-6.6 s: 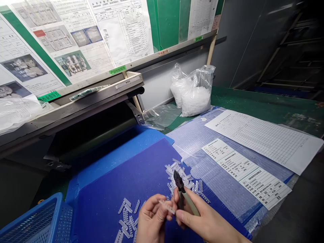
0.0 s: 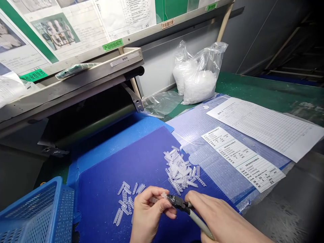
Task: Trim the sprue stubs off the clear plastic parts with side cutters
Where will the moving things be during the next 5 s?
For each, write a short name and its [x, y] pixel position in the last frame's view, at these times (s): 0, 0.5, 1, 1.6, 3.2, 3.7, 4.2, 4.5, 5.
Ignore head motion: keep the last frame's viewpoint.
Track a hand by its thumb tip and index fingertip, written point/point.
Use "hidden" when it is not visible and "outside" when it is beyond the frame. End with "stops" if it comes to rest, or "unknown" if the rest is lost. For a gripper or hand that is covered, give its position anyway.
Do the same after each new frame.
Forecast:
side cutters with grey-green handles: [188, 211] [189, 211] [188, 205] [205, 193] [188, 195] [187, 199] [186, 204] [186, 207] [188, 201]
clear plastic strip: [163, 196] [164, 197] [170, 197] hidden hidden hidden hidden hidden hidden
clear plastic strip: hidden hidden hidden [174, 186] [162, 188] [162, 190] [163, 192] [163, 191] [165, 193]
left hand: [172, 196]/[169, 193] [175, 198]/[171, 196] [171, 193]/[168, 191] [178, 183]/[177, 192] [166, 191]/[166, 187] [168, 191]/[168, 193] [168, 191]/[167, 192] [170, 193]/[167, 192] [171, 194]/[168, 194]
right hand: [212, 228]/[193, 220] [213, 229]/[191, 218] [207, 221]/[190, 211] [213, 208]/[206, 204] [195, 208]/[187, 203] unknown

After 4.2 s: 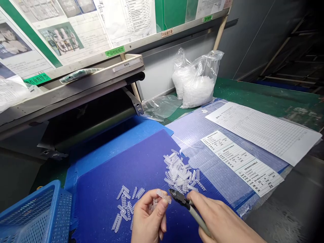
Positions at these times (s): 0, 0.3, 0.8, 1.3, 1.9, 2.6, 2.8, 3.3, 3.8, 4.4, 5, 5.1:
side cutters with grey-green handles: [187, 208] [186, 211] [188, 205] [186, 207] [200, 194] [185, 183] [186, 185] [186, 211] [189, 207] [185, 209] stops
clear plastic strip: hidden hidden hidden hidden [170, 181] [177, 212] [168, 201] [162, 196] [163, 196] [163, 195] [165, 196] [166, 196]
left hand: [168, 195]/[167, 196] [170, 196]/[167, 195] [171, 197]/[168, 197] [174, 198]/[171, 198] [170, 182]/[174, 181] [176, 203]/[181, 213] [168, 197]/[170, 200] [164, 193]/[162, 196] [164, 192]/[163, 197] [168, 194]/[164, 197] [173, 197]/[168, 198] [173, 197]/[167, 198]

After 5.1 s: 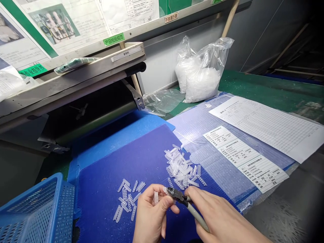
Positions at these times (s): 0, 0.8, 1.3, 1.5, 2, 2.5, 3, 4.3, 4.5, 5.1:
side cutters with grey-green handles: [186, 203] [198, 191] [189, 199] [189, 203] [187, 204] [189, 201] [187, 203] [186, 194] [200, 185] [193, 190]
clear plastic strip: [171, 182] [170, 184] [161, 185] [160, 187] [162, 186] [165, 188] [165, 187] [154, 184] hidden hidden
left hand: [173, 192]/[168, 193] [168, 187]/[174, 189] [162, 186]/[165, 187] [161, 188]/[164, 187] [167, 189]/[165, 190] [168, 188]/[165, 191] [170, 190]/[165, 192] [156, 188]/[156, 187] [144, 182]/[144, 176] [167, 176]/[172, 178]
right hand: [204, 216]/[193, 213] [205, 202]/[198, 200] [200, 210]/[191, 206] [202, 215]/[194, 212] [204, 219]/[191, 212] [201, 217]/[192, 212] [202, 216]/[191, 211] [198, 208]/[190, 204] [206, 198]/[203, 196] [203, 203]/[195, 199]

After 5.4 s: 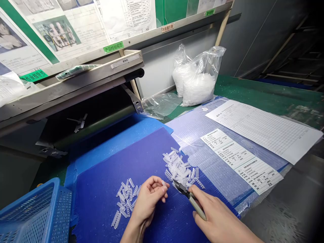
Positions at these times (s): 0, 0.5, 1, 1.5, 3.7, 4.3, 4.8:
side cutters with grey-green handles: [190, 196] [185, 207] [185, 206] [185, 205] [171, 170] [178, 188] [191, 183]
clear plastic runner with parts attached: [79, 123] [79, 123] [79, 123] [79, 123] [143, 167] [156, 200] [181, 205]
left hand: [166, 186]/[166, 185] [164, 191]/[161, 191] [166, 191]/[164, 191] [171, 194]/[166, 192] [137, 178]/[144, 166] [151, 179]/[157, 190] [158, 173]/[162, 185]
right hand: [199, 209]/[191, 203] [199, 221]/[188, 215] [203, 225]/[188, 215] [200, 219]/[189, 213] [165, 176]/[163, 177] [170, 191]/[170, 190] [183, 186]/[184, 186]

